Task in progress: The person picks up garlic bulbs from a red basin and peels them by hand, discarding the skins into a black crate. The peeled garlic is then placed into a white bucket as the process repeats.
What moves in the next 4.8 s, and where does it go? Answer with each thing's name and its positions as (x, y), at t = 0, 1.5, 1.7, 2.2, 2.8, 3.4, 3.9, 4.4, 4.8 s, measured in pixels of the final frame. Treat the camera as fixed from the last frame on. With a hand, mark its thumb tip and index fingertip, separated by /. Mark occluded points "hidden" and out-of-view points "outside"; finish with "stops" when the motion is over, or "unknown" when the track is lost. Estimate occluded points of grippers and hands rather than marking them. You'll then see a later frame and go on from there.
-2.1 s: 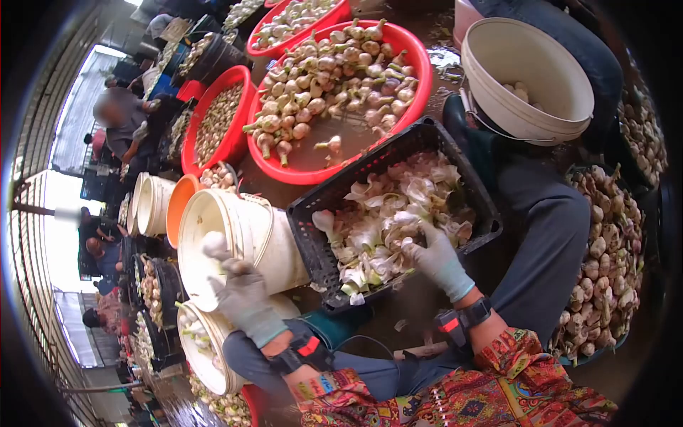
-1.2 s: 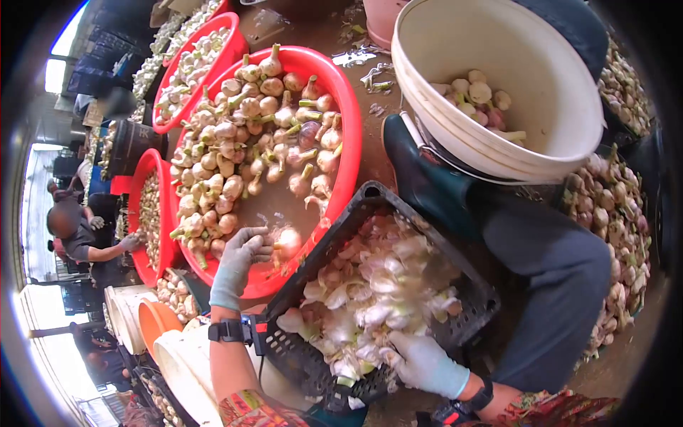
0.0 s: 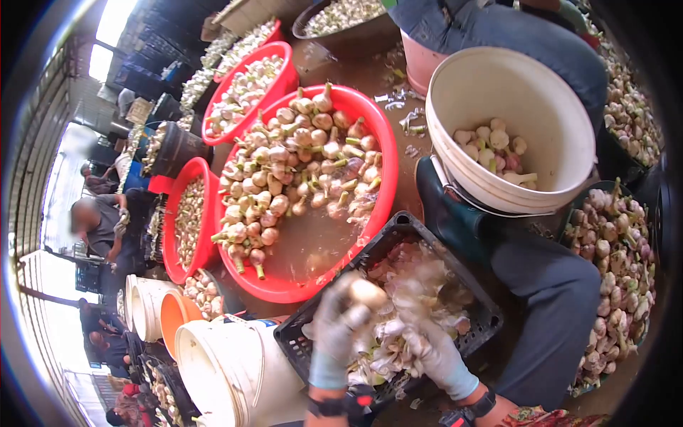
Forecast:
garlic bulb: (366, 292) (366, 390) (368, 389) (376, 390) (369, 402) (367, 402) (377, 391) (378, 394) (349, 411)
left hand: (365, 308)/(357, 282) (364, 398)/(364, 390) (371, 396)/(366, 392) (382, 396)/(370, 383) (379, 405)/(365, 395) (359, 425)/(357, 398) (370, 403)/(369, 382) (394, 406)/(378, 385) (331, 421)/(343, 405)
right hand: (411, 338)/(402, 324) (392, 401)/(389, 386) (385, 399)/(385, 385) (389, 405)/(398, 398) (378, 419)/(391, 419) (383, 400)/(385, 397) (389, 384)/(386, 377) (383, 391)/(376, 380) (399, 356)/(401, 344)

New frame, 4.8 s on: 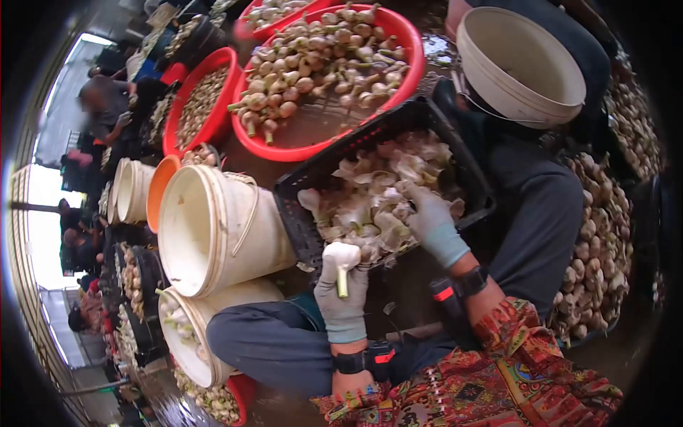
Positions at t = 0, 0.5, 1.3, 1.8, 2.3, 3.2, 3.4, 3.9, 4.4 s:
garlic bulb: (341, 257) (365, 239) (368, 236) (365, 240) (176, 201) hidden hidden hidden hidden
garlic bulb: hidden hidden hidden hidden hidden (398, 142) (417, 193) (362, 250) (359, 255)
left hand: (323, 261)/(339, 244) (356, 245)/(360, 230) (370, 249)/(360, 233) (368, 252)/(366, 236) (206, 164)/(220, 148) (397, 156)/(393, 143) (401, 208)/(396, 194) (341, 245)/(357, 243) (338, 249)/(355, 248)
right hand: (403, 204)/(405, 192) (381, 237)/(390, 230) (382, 239)/(389, 233) (406, 216)/(403, 214) (408, 207)/(414, 202) (437, 174)/(408, 182) (442, 180)/(415, 183) (385, 262)/(384, 249) (389, 244)/(389, 241)

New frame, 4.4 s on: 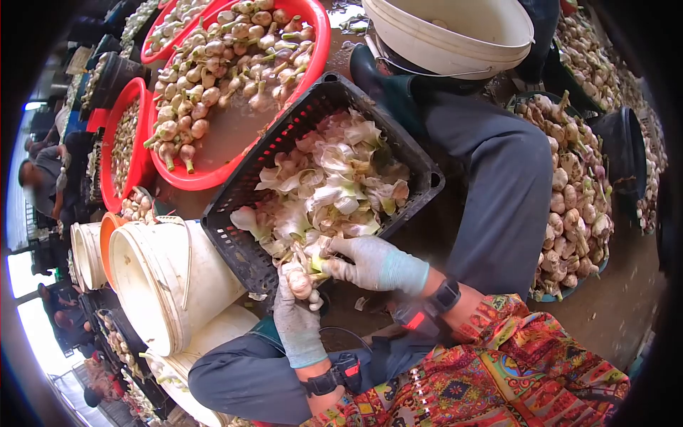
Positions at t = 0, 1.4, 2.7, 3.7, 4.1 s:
left hand: (276, 279)/(294, 272) (299, 275)/(310, 268) (279, 295)/(302, 277) (300, 278)/(289, 267) (299, 277)/(292, 266)
right hand: (325, 264)/(327, 257) (325, 282)/(327, 262) (325, 244)/(335, 233) (318, 265)/(321, 260) (315, 261)/(321, 248)

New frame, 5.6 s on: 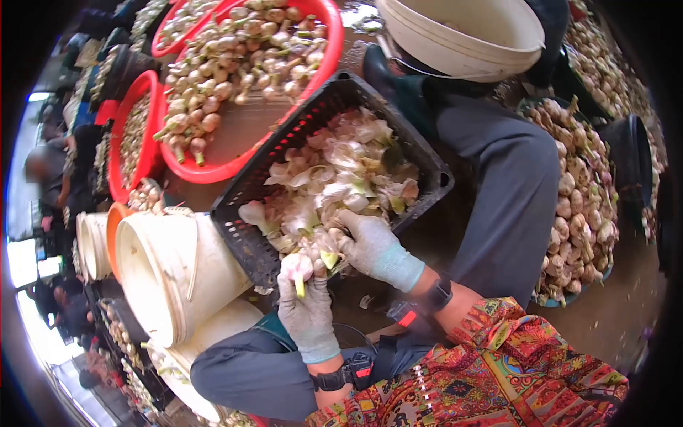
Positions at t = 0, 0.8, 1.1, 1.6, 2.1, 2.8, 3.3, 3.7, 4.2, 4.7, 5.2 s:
garlic bulb: hidden hidden hidden (289, 100) (273, 129) (336, 242) (309, 273) (310, 273) (325, 279) (303, 284) (290, 272)
left hand: (281, 275)/(294, 257) (244, 95)/(242, 89) (281, 103)/(277, 87) (266, 98)/(268, 90) (271, 128)/(269, 130) (321, 245)/(335, 241) (284, 272)/(308, 258) (281, 277)/(298, 267) (314, 282)/(320, 259) (275, 301)/(298, 254) (295, 278)/(276, 258)
right hand: (337, 237)/(340, 227) (345, 221)/(341, 208) (345, 191)/(337, 185) (341, 199)/(344, 191) (346, 189)/(342, 179) (349, 241)/(331, 218) (336, 284)/(329, 263) (337, 272)/(344, 244) (337, 262)/(333, 259) (332, 246)/(332, 235) (330, 275)/(332, 260)

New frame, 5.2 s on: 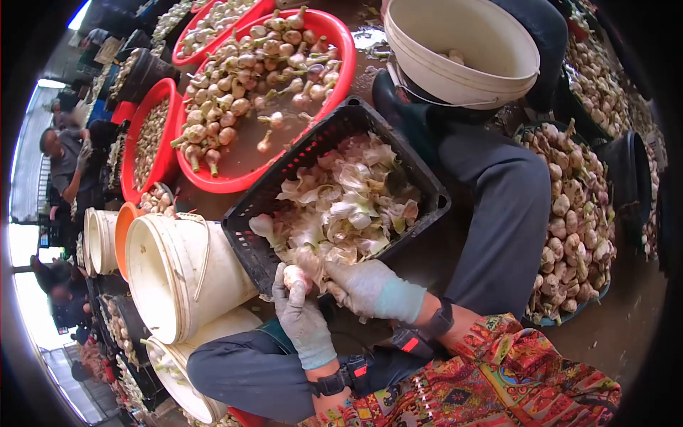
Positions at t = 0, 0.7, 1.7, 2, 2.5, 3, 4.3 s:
garlic bulb: (296, 279) (304, 280) (316, 279) (314, 291) (305, 286) (311, 275) (320, 256)
left hand: (300, 284)/(283, 266) (311, 286)/(299, 273) (321, 281)/(310, 266) (320, 293)/(313, 276) (281, 295)/(299, 271) (310, 283)/(298, 267) (324, 270)/(321, 257)
right hand: (332, 284)/(334, 270) (328, 289)/(330, 283) (333, 283)/(336, 269) (329, 278)/(329, 276) (339, 235)/(342, 229) (328, 278)/(335, 269) (340, 247)/(344, 236)

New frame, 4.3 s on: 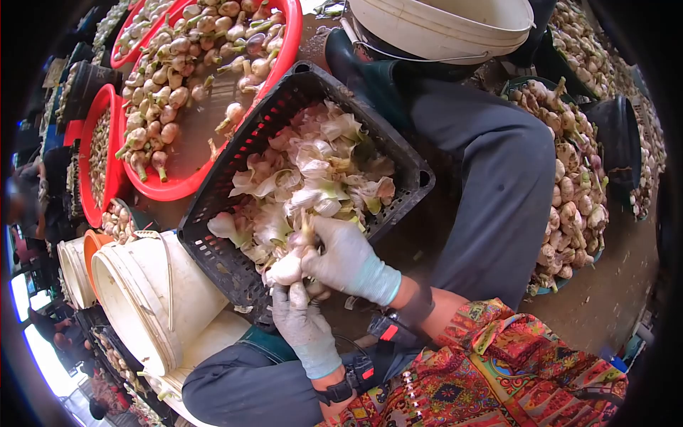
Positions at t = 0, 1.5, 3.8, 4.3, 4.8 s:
garlic bulb: (286, 269) (272, 242) hidden hidden hidden
left hand: (294, 284)/(288, 266) (254, 263)/(270, 232) unknown
right hand: (308, 253)/(310, 237) (349, 188)/(342, 177) unknown

